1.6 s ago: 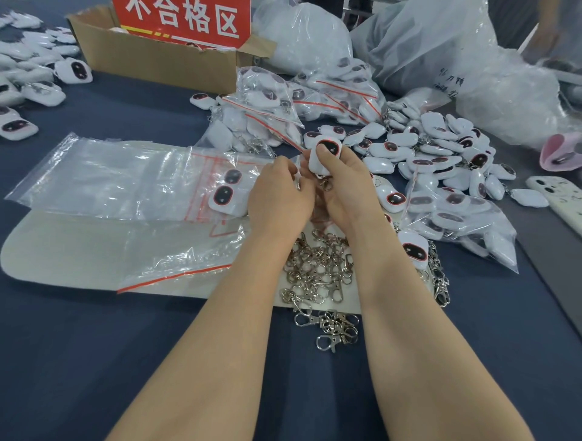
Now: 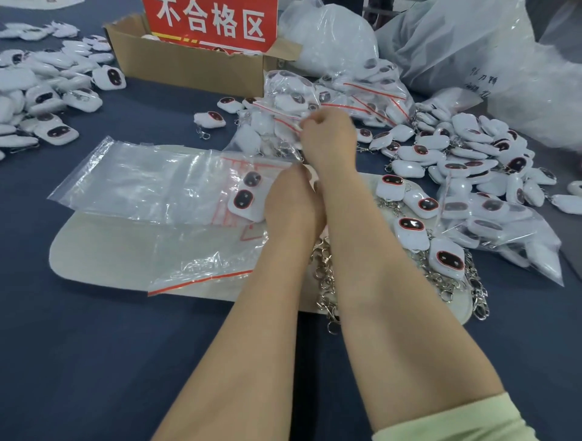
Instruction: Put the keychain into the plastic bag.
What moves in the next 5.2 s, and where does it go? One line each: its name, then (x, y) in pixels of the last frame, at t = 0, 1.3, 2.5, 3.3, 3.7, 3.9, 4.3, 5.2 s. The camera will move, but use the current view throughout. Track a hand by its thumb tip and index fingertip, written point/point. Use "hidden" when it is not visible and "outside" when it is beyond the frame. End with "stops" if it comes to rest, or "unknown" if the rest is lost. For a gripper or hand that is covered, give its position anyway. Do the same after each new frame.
white robot keychain: hidden (337, 175) (348, 159) (356, 152) (350, 152) (347, 150) (339, 156) (306, 170)
white robot keychain: (422, 204) (422, 204) (422, 204) (422, 204) (422, 204) (422, 204) (422, 204) (379, 186)
left hand: (303, 174)/(299, 172) (327, 186)/(327, 179) (329, 182)/(322, 177) (340, 186)/(326, 175) (331, 191)/(323, 171) (325, 190)/(320, 171) (323, 179)/(316, 173) (326, 167)/(325, 156)
right hand: (309, 125)/(298, 123) (331, 171)/(336, 170) (336, 155)/(333, 153) (347, 162)/(343, 147) (345, 161)/(341, 152) (342, 157)/(342, 146) (333, 158)/(349, 149) (381, 163)/(379, 156)

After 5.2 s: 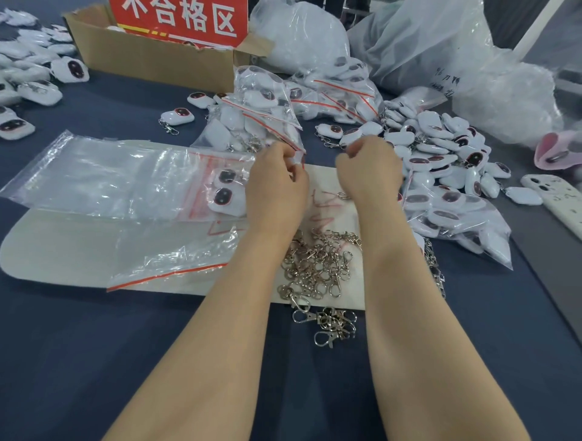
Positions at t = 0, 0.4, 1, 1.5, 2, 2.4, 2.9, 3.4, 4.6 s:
white robot keychain: (275, 165) (260, 172) (260, 172) (260, 172) (260, 172) (260, 172) (260, 172) hidden hidden
white robot keychain: (346, 180) (328, 173) (339, 132) (329, 157) (322, 154) (320, 155) (317, 148) (316, 141) hidden
left hand: (293, 162)/(293, 151) (301, 178)/(296, 171) (305, 184)/(296, 177) (310, 185)/(300, 175) (308, 186)/(300, 175) (310, 185)/(301, 174) (313, 186)/(300, 177) (298, 170)/(290, 155) (304, 169)/(307, 160)
right hand: (347, 157)/(346, 151) (323, 177)/(338, 157) (331, 138)/(334, 137) (325, 149)/(320, 150) (313, 148)/(309, 147) (322, 149)/(309, 146) (311, 161)/(306, 147) (307, 142)/(331, 132) (344, 170)/(353, 164)

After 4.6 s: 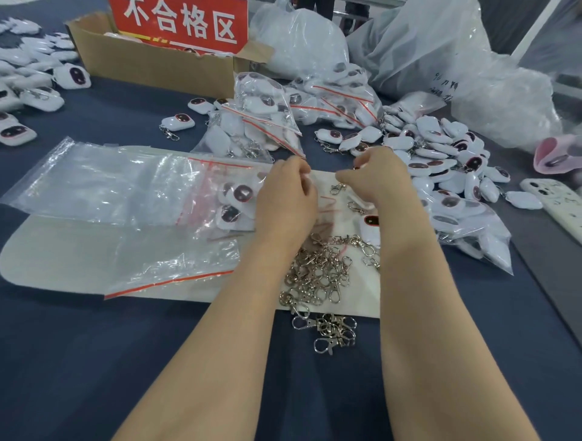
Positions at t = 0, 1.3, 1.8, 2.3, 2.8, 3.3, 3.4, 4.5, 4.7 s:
white robot keychain: hidden (336, 153) (329, 158) (324, 156) (322, 150) (319, 138) (311, 149) hidden hidden
left hand: (304, 175)/(307, 165) (317, 169)/(312, 158) (321, 191)/(301, 174) (317, 193)/(303, 174) (305, 188)/(298, 177) (296, 175)/(290, 166) (292, 166)/(288, 153) (307, 182)/(309, 171) (308, 181)/(308, 171)
right hand: (343, 176)/(353, 169) (329, 143)/(323, 147) (330, 147)/(320, 152) (324, 150)/(313, 151) (316, 159)/(308, 145) (314, 139)/(320, 136) (304, 151)/(323, 141) (342, 172)/(355, 173) (345, 165)/(370, 170)

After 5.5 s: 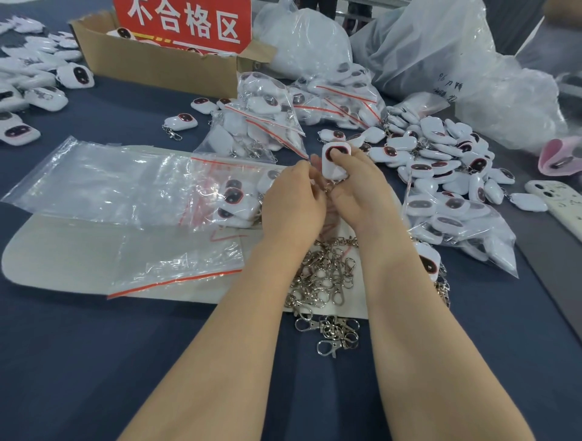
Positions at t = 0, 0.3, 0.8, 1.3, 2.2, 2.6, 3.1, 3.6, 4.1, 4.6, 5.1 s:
white robot keychain: (336, 160) (333, 160) (332, 158) (331, 154) hidden hidden (291, 199) hidden hidden hidden hidden
white robot keychain: hidden hidden hidden hidden hidden hidden (367, 150) (356, 152) (344, 154) (347, 157) (339, 155)
white robot keychain: hidden hidden hidden hidden hidden hidden (375, 234) (332, 170) (327, 181) (328, 185) hidden
left hand: (313, 182)/(317, 175) (314, 183)/(318, 175) (315, 182)/(317, 172) (313, 183)/(316, 174) (301, 144)/(303, 126) (314, 155)/(314, 148) (374, 239)/(371, 227) (350, 177)/(325, 138) (331, 187)/(309, 151) (336, 196)/(314, 177) (334, 196)/(315, 177)
right hand: (328, 154)/(328, 147) (326, 155)/(320, 152) (332, 151)/(321, 147) (324, 161)/(314, 147) (301, 162)/(292, 170) (328, 159)/(313, 156) (376, 138)/(367, 129) (338, 138)/(331, 154) (326, 161)/(332, 156) (337, 152)/(332, 153) (333, 157)/(324, 151)

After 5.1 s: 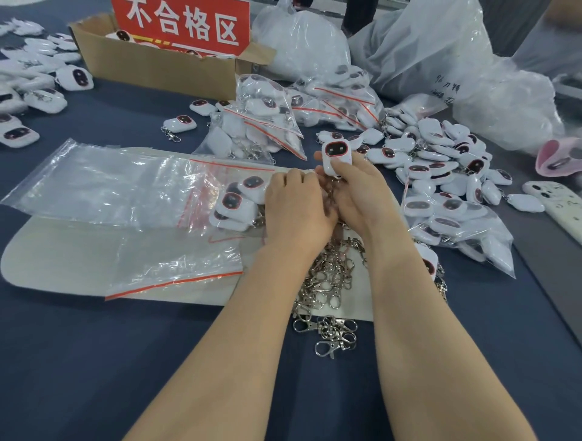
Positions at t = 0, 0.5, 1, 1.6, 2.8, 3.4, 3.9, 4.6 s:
white robot keychain: (337, 156) (329, 139) hidden hidden hidden hidden hidden hidden
white robot keychain: hidden hidden hidden (341, 138) (325, 152) (260, 138) (200, 125) (200, 125)
clear zip bag with red stripe: (257, 202) (252, 203) (251, 198) (254, 201) (258, 201) (243, 201) (245, 199) (256, 201)
left hand: (333, 197)/(313, 179) (320, 182)/(309, 190) (306, 150)/(307, 155) (321, 176)/(313, 183) (336, 204)/(319, 187) (296, 187)/(284, 160) (303, 196)/(292, 176) (314, 195)/(320, 184)
right hand: (331, 159)/(322, 153) (323, 139)/(329, 140) (312, 180)/(302, 180) (337, 147)/(333, 140) (320, 165)/(319, 156) (245, 143)/(242, 143) (313, 138)/(301, 127) (355, 171)/(365, 174)

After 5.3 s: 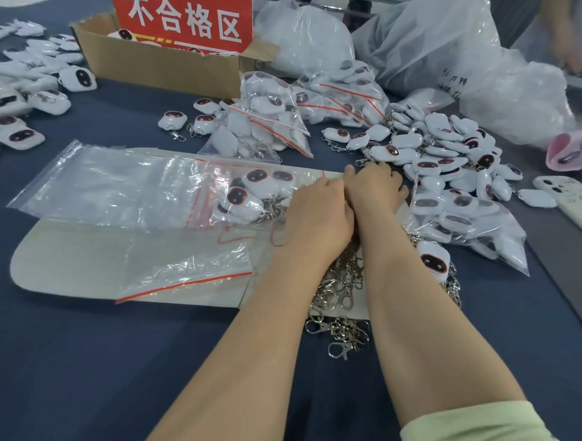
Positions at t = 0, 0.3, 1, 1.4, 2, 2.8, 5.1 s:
clear zip bag with red stripe: (268, 198) (269, 199) (257, 196) (251, 198) (245, 199) (259, 196) (274, 198)
left hand: (339, 193)/(338, 189) (343, 192)/(337, 189) (319, 183)/(282, 164) (322, 178)/(286, 154) (308, 169)/(282, 156) (322, 172)/(314, 157) (351, 188)/(341, 180)
right hand: (354, 166)/(368, 168) (374, 172)/(373, 166) (359, 173)/(355, 164) (356, 172)/(351, 161) (356, 173)/(351, 163) stops

